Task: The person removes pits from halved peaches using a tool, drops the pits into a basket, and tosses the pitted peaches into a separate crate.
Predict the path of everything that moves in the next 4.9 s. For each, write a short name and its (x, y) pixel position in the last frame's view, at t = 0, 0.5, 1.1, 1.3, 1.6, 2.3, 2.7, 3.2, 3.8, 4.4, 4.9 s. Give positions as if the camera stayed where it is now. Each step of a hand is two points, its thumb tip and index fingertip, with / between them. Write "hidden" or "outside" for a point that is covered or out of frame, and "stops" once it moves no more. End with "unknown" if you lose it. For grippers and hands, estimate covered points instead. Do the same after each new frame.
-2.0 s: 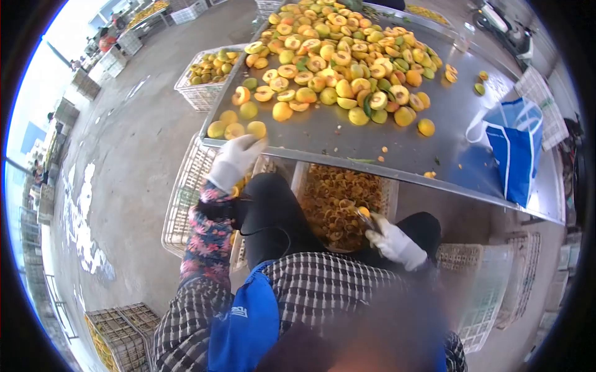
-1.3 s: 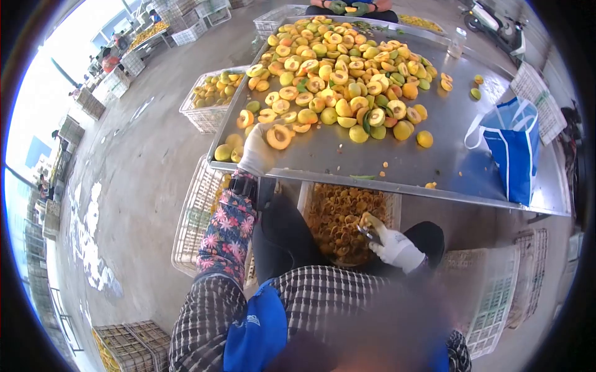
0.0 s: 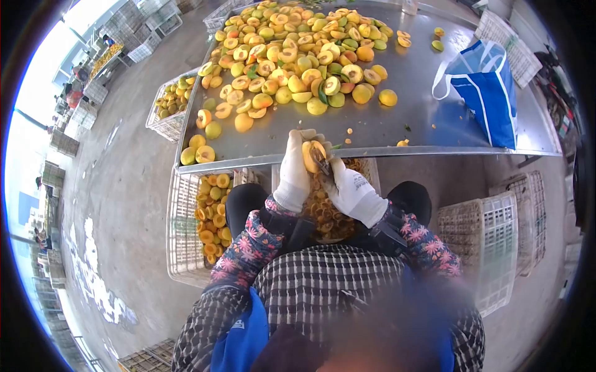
metal pitting tool: (323, 166) (322, 171) (320, 172) (320, 175) (319, 177) (338, 198) (341, 199) hidden hidden hidden hidden
yellow peach half: (313, 155) (320, 159) (315, 159) (313, 162) (301, 159) (240, 268) (121, 298) stops
left hand: (287, 131)/(313, 136) (293, 128)/(318, 143) (300, 124)/(320, 152) (299, 125)/(320, 155) (289, 124)/(312, 146) (209, 139)/(203, 131) (171, 232)/(176, 229) (206, 317)/(211, 316) (203, 292)/(205, 293) (183, 282)/(184, 282) (179, 278)/(173, 281)
right hand: (328, 182)/(329, 161) (325, 185)/(325, 166) (322, 184)/(315, 187) (323, 181)/(319, 192) (327, 187)/(322, 200) (343, 209)/(349, 206) (345, 208)/(346, 208) (333, 205)/(336, 203) (313, 202)/(311, 195) (271, 185)/(272, 169) (265, 159)/(268, 150)

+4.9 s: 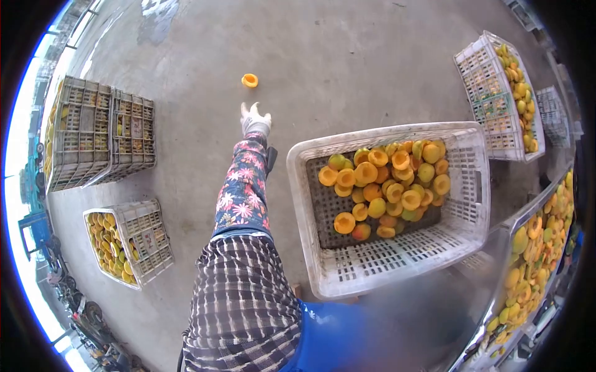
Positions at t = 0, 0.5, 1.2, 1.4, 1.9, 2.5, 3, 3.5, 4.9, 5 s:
metal pitting tool: hidden hidden hidden (493, 316) (489, 352) outside outside outside (484, 369) (482, 369)
yellow peach half: (250, 81) (248, 82) (241, 93) (258, 68) (524, 291) hidden hidden hidden hidden hidden
greenish peach half: (521, 242) (521, 242) (521, 242) (521, 242) (521, 242) (513, 314) (494, 368) (501, 333) hidden hidden
yellow-orange peach half: (512, 276) (512, 276) (512, 276) (512, 276) (512, 276) (512, 276) (512, 276) (512, 276) (493, 354) (490, 356)
left hand: (268, 116)/(256, 103) (260, 100)/(254, 83) (256, 102)/(248, 90) (275, 102)/(268, 75) (502, 277)/(512, 271) (523, 247)/(523, 237) (506, 363)/(507, 357) (509, 335)/(511, 321) (511, 355)/(505, 357) (509, 358)/(503, 359)
right hand: (479, 330)/(484, 322) (486, 321)/(487, 317) (486, 323)/(484, 321) (485, 321)/(487, 318) (483, 353)/(482, 349) outside outside outside outside outside

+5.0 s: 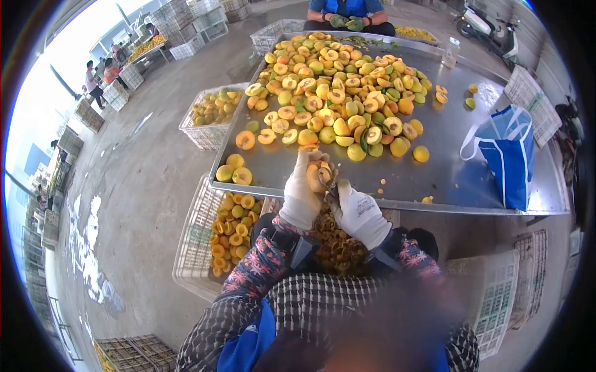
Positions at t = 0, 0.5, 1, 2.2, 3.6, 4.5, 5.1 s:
metal pitting tool: (331, 184) (340, 188) (340, 194) (340, 202) (350, 230) (332, 186) (336, 194)
yellow-orange peach half: (319, 176) (328, 182) (328, 180) (334, 184) hidden hidden hidden
orange peach half: (309, 148) (309, 148) (309, 148) (309, 148) (310, 151) (322, 176) (325, 186)
left hand: (299, 152)/(319, 154) (316, 161)/(334, 158) (310, 154)/(333, 159) (327, 159)/(338, 170) (308, 148)/(293, 146) (303, 147)/(325, 159) (311, 157)/(331, 171)
right hand: (333, 200)/(339, 190) (343, 199)/(349, 186) (346, 200)/(351, 190) (344, 203)/(338, 213) (353, 243)/(359, 245) (338, 197)/(344, 188) (335, 208)/(340, 191)

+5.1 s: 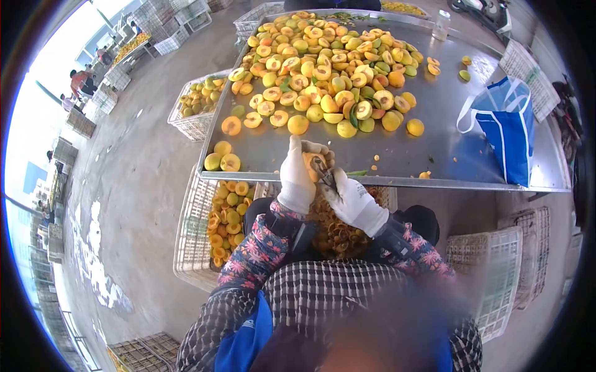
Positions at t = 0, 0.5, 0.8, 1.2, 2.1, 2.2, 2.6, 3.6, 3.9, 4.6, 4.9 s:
metal pitting tool: (325, 174) (335, 180) (332, 191) (334, 184) (350, 218) (347, 217) (353, 201) (349, 179) (343, 186) (351, 163) (348, 177)
orange peach half: (314, 166) (324, 168) (324, 177) (324, 172) hidden hidden hidden hidden hidden hidden hidden
yellow peach half: (298, 125) (298, 125) (298, 125) (298, 125) (298, 125) (304, 121) (305, 127) (330, 170) (330, 175) (334, 174) (327, 168)
left hand: (294, 136)/(317, 150) (304, 145)/(326, 148) (306, 144)/(328, 163) (307, 143)/(327, 162) (294, 138)/(284, 118) (308, 130)/(302, 110) (297, 116)/(307, 113) (311, 150)/(333, 141) (311, 145)/(331, 152) (332, 153)/(344, 146) (317, 151)/(329, 146)
right hand: (325, 189)/(329, 170) (335, 194)/(334, 181) (332, 202)/(333, 189) (335, 195)/(332, 204) (355, 228)/(361, 228) (353, 227)/(358, 229) (354, 217)/(355, 213) (351, 194)/(355, 181) (346, 200)/(350, 179) (344, 180)/(352, 165) (344, 197)/(343, 190)

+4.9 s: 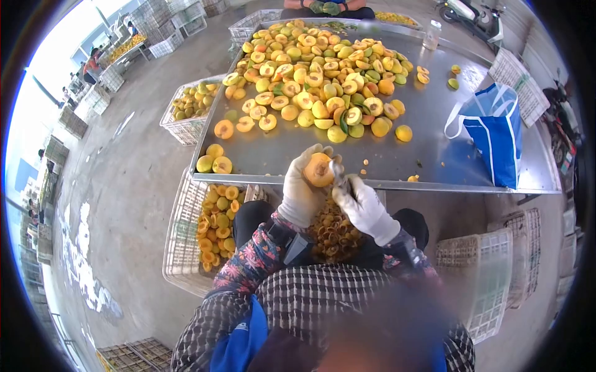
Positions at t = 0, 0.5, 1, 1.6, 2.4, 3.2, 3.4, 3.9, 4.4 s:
metal pitting tool: (339, 177) (332, 190) (334, 193) (330, 198) (341, 220) (385, 140) (426, 121) (371, 92) (434, 76)
yellow peach half: (319, 169) (321, 179) (324, 182) (327, 186) (326, 189) hidden hidden hidden hidden
bunch of peach halves: (329, 105) (329, 105) (329, 105) (329, 105) (329, 105) (329, 105) (329, 105) (324, 108) (314, 117)
left hand: (309, 152)/(320, 148) (306, 154)/(320, 157) (322, 157)/(330, 163) (325, 161)/(334, 171) (329, 174)/(333, 179) (226, 122)/(218, 115) (246, 105)/(231, 102) (277, 111)/(277, 115) (276, 68)/(270, 69)
right hand: (335, 196)/(334, 190) (327, 203)/(334, 190) (331, 205)/(336, 184) (330, 204)/(326, 207) (348, 225)/(344, 241) (384, 154)/(382, 147) (419, 128)/(421, 126) (370, 98)/(369, 94) (428, 74)/(428, 76)

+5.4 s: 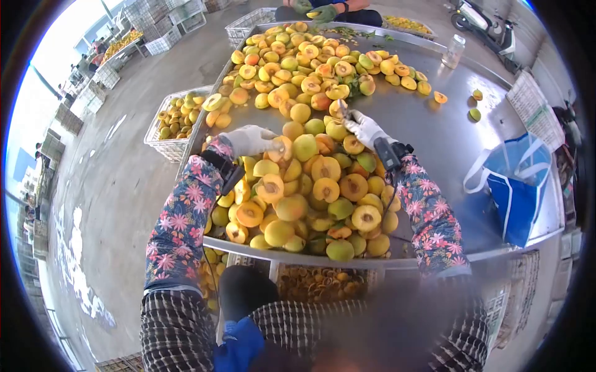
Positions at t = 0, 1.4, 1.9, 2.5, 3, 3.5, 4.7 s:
metal pitting tool: (346, 113) (319, 308) (289, 311) (299, 311) (290, 318) (319, 306) (341, 309)
bunch of peach halves: (305, 191) (294, 217) stops
large yellow peach half: hidden (294, 303) (276, 305) (288, 299) (279, 308) (318, 295) hidden
left hand: (285, 145)/(281, 136) (264, 301)/(298, 266) (245, 296)/(280, 283) (261, 292)/(286, 274) (270, 278)/(296, 285) (309, 269)/(324, 280) (219, 258)/(217, 250)
right hand: (344, 121)/(343, 115) (318, 323)/(328, 311) (295, 325)/(300, 315) (295, 326)/(301, 308) (291, 330)/(292, 314) (314, 318)/(313, 310) (342, 322)/(346, 302)

